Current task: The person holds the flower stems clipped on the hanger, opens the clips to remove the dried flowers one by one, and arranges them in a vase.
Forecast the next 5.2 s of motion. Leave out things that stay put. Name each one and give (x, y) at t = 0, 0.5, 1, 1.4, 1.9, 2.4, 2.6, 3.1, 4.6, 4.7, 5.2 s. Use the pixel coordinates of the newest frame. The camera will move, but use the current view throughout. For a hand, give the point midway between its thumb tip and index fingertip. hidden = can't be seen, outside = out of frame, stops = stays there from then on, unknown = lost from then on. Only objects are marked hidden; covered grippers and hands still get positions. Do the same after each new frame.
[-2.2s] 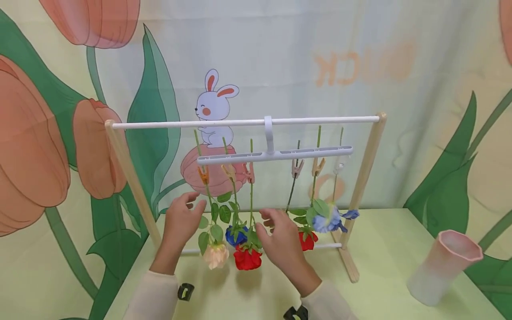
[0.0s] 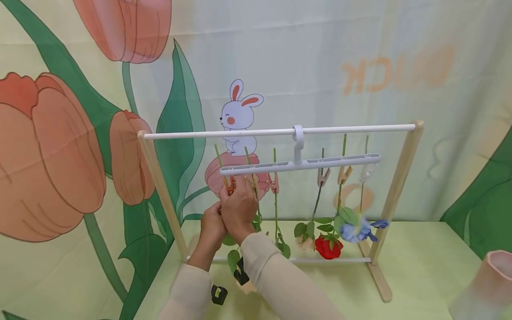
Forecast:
peach rose with light green stem: (235, 249) (228, 244) (219, 242) (177, 264) (185, 258) (201, 247) (228, 226) (328, 183) outside outside outside
dark blue rose: (249, 244) (249, 244) (249, 244) (249, 244) (249, 244) (249, 244) (249, 244) (249, 244) (277, 232) (273, 233) (270, 237)
left hand: (233, 203) (227, 202) (219, 206) (225, 214) (246, 229) (260, 234) (271, 243) (257, 206) (260, 204) stops
right hand: (231, 179) (231, 181) (235, 186) (247, 202) (257, 228) (269, 231) (281, 224) (351, 210) (472, 231) (448, 226) (359, 211)

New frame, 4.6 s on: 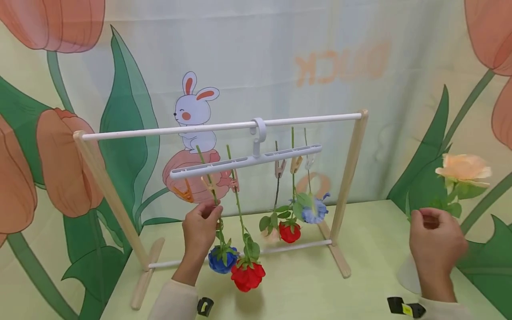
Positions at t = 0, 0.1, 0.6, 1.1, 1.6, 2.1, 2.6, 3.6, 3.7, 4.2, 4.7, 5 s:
peach rose with light green stem: (454, 197) (443, 195) stops
dark blue rose: (221, 231) (218, 233) (216, 235) (221, 236) (222, 250) (220, 255) (220, 259) (209, 270) (203, 252) (175, 239) (185, 237) (197, 226)
left hand: (223, 200) (223, 200) (223, 200) (226, 201) (220, 206) (219, 206) (221, 213) (221, 230) (219, 228) (224, 221) (234, 227) (242, 229)
right hand: (408, 206) (389, 203) (316, 198) (240, 188) (212, 179) (213, 178) (212, 180) (224, 185) (228, 190) (236, 222) (244, 224) (254, 222)

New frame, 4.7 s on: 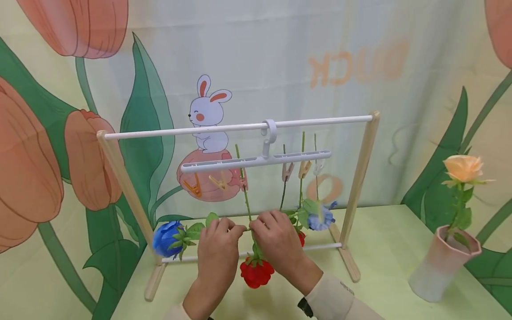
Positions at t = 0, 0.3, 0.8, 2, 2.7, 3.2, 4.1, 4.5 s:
dark blue rose: (196, 232) (207, 222) (302, 176) (437, 210) stops
large red rose: (255, 249) (255, 249) (255, 249) (259, 232) (254, 240) (262, 243) (260, 250) (257, 262)
left hand: (243, 226) (251, 228) (249, 208) (253, 201) (253, 201) (255, 201) (251, 204) (255, 213)
right hand: (253, 223) (263, 221) (327, 201) (469, 205) (335, 194) (258, 179) (244, 174) (243, 175)

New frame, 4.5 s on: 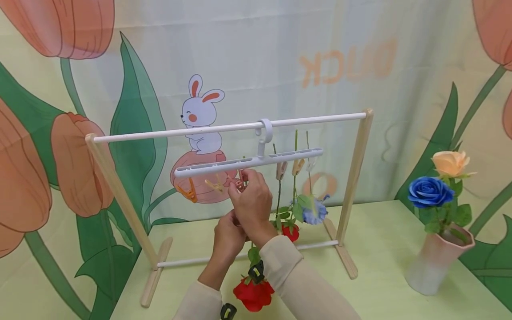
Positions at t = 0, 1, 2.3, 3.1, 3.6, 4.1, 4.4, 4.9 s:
large red rose: (254, 265) (202, 253) (375, 157) (477, 156) (469, 217) stops
peach rose with dark stem: (278, 217) (278, 217) (278, 217) (280, 223) (280, 224) (280, 236) stops
pink clip: (237, 183) (244, 173) stops
left hand: (251, 214) (245, 225) (273, 211) (283, 196) (286, 196) stops
right hand: (238, 176) (254, 214) (374, 198) (448, 198) (478, 202) (392, 197) (339, 196) (292, 178)

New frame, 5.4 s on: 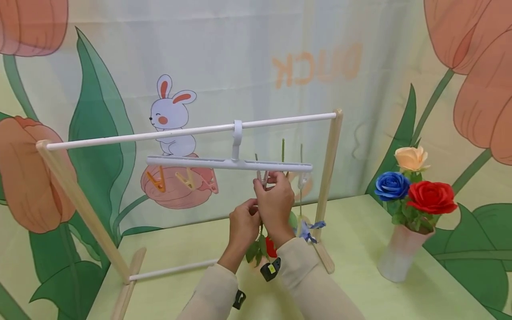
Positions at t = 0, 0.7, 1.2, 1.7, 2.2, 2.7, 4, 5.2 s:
peach rose with dark stem: (260, 242) (257, 253) (245, 259) (240, 241) (217, 238) (222, 230) (359, 171) (413, 218)
smaller red rose: (272, 244) (272, 244) (272, 244) (272, 244) (272, 244) (272, 244) (291, 235) (293, 241)
left hand: (264, 201) (263, 210) (264, 221) (256, 222) (250, 221) (263, 223) (287, 197) (286, 202)
right hand: (261, 175) (260, 176) (264, 177) (282, 184) (291, 196) (270, 224) (374, 200) (436, 205)

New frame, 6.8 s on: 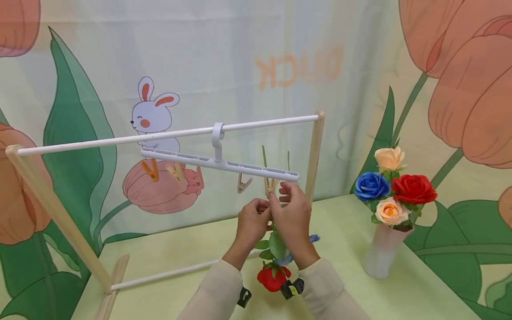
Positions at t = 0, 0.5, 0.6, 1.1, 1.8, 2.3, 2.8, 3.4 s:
smaller red rose: (274, 249) (271, 251) (271, 251) (268, 255) (248, 269) (238, 269) (201, 254) (204, 234)
left hand: (272, 203) (269, 206) (269, 206) (267, 208) (260, 228) (253, 235) (247, 226) (254, 223)
right hand: (274, 187) (268, 181) (268, 181) (266, 181) (268, 182) (275, 184) (269, 204) (261, 225)

